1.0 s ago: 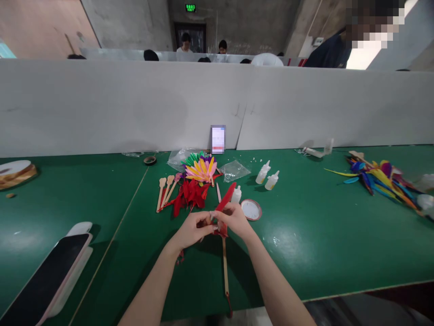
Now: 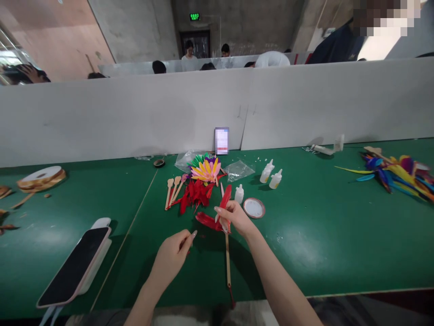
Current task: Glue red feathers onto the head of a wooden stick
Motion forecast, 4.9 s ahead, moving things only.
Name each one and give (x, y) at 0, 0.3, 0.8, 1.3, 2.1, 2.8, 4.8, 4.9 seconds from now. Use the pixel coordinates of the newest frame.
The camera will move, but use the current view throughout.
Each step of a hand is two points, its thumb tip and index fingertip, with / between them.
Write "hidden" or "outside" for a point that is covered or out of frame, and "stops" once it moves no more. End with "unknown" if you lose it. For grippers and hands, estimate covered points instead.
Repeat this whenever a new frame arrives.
red feather: (224, 200) (230, 199) (229, 199) (230, 199) (229, 199) (229, 197) (202, 193) (202, 195)
small tuft of red feather scraps: (187, 250) (187, 250) (187, 250) (186, 251) (186, 252) hidden (167, 235) (167, 235)
left hand: (196, 236)/(189, 251) (189, 241)/(185, 249) (186, 238)/(184, 249) (204, 249)/(204, 235) (198, 247)/(186, 239) (174, 214)/(166, 213) (209, 199)/(209, 205) (213, 202)/(214, 208)
right hand: (215, 209)/(221, 224) (220, 205)/(226, 218) (221, 207)/(225, 219) (221, 206)/(225, 218) (220, 204)/(222, 216) (215, 206)/(220, 216) (212, 204)/(211, 212) (211, 206)/(211, 212)

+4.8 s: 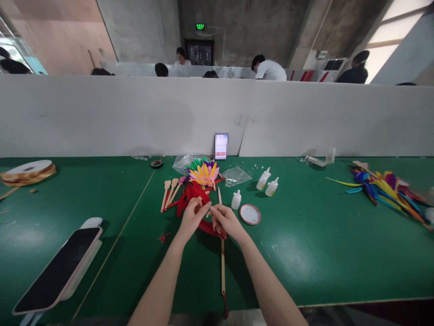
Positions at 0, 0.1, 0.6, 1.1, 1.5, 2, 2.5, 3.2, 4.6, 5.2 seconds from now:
red feather: (201, 196) (202, 198) (202, 204) (202, 202) (202, 206) (203, 203) (205, 208) (214, 221) (208, 221) (208, 222)
left hand: (208, 202)/(207, 208) (212, 206)/(212, 212) (199, 198)/(203, 202) (205, 205)/(206, 204) (201, 200)/(201, 209) (189, 194)/(193, 203) (201, 202)/(197, 211) (209, 210)/(206, 215) (204, 210)/(201, 212) (204, 216)/(200, 215)
right hand: (211, 208)/(209, 216) (210, 209)/(209, 216) (210, 215)/(209, 222) (211, 214)/(211, 221) (212, 215)/(211, 223) (216, 213)/(216, 222) (223, 205)/(223, 216) (222, 252)/(225, 225) (223, 250)/(219, 228) (224, 250)/(219, 230)

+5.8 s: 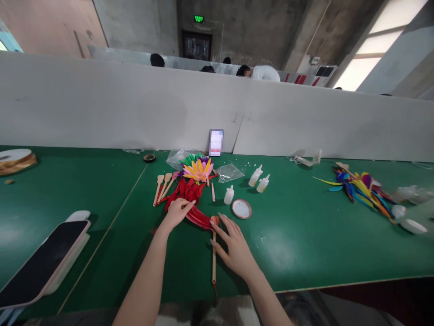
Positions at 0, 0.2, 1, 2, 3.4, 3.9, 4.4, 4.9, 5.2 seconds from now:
left hand: (194, 203)/(194, 208) (191, 199)/(193, 205) (199, 206)/(196, 210) (198, 203)/(196, 208) (194, 207)/(191, 211) (190, 208)/(187, 210) (195, 216)/(192, 210) (192, 218)/(192, 210) (191, 219)/(191, 211)

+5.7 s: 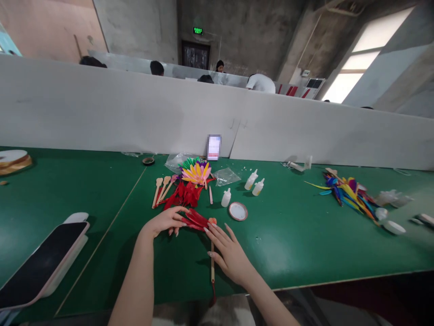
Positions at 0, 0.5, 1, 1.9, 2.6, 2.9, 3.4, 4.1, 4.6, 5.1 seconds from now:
left hand: (187, 224)/(190, 214) (188, 223)/(190, 210) (194, 212)/(192, 209) (196, 216)/(195, 208) (197, 215)/(194, 211) (197, 215)/(194, 211) (191, 210)/(190, 210) (193, 212)/(190, 202) (192, 206)/(190, 202) (196, 210)/(194, 202)

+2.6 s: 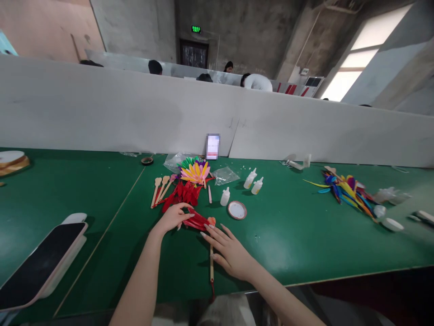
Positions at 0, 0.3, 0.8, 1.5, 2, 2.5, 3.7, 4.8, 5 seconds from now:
left hand: (195, 214)/(193, 211) (195, 214)/(193, 211) (190, 210)/(189, 209) (192, 212)/(189, 202) (191, 205)/(188, 202) (195, 209)/(193, 201) (191, 204)/(190, 203) (186, 208)/(181, 207) (185, 207)/(181, 209)

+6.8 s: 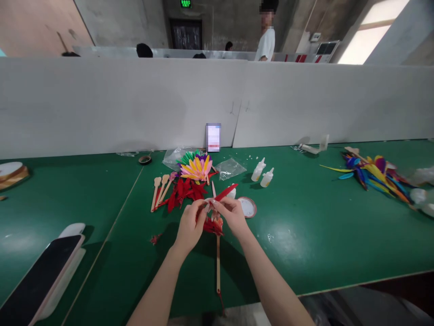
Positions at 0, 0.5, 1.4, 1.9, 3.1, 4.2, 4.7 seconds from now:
red feather: (225, 192) (255, 181) (258, 186) (249, 183) (243, 182) stops
left hand: (206, 209)/(208, 206) (209, 219)/(224, 228) (209, 213)/(216, 227) (199, 209)/(208, 217) (198, 213)/(205, 216) (202, 209)/(208, 216) (202, 213)/(212, 215)
right hand: (212, 202)/(210, 206) (222, 211)/(222, 207) (267, 176)/(238, 206) (231, 192)/(228, 198) (237, 184)/(228, 200) (258, 172)/(249, 167) (287, 153)/(273, 164)

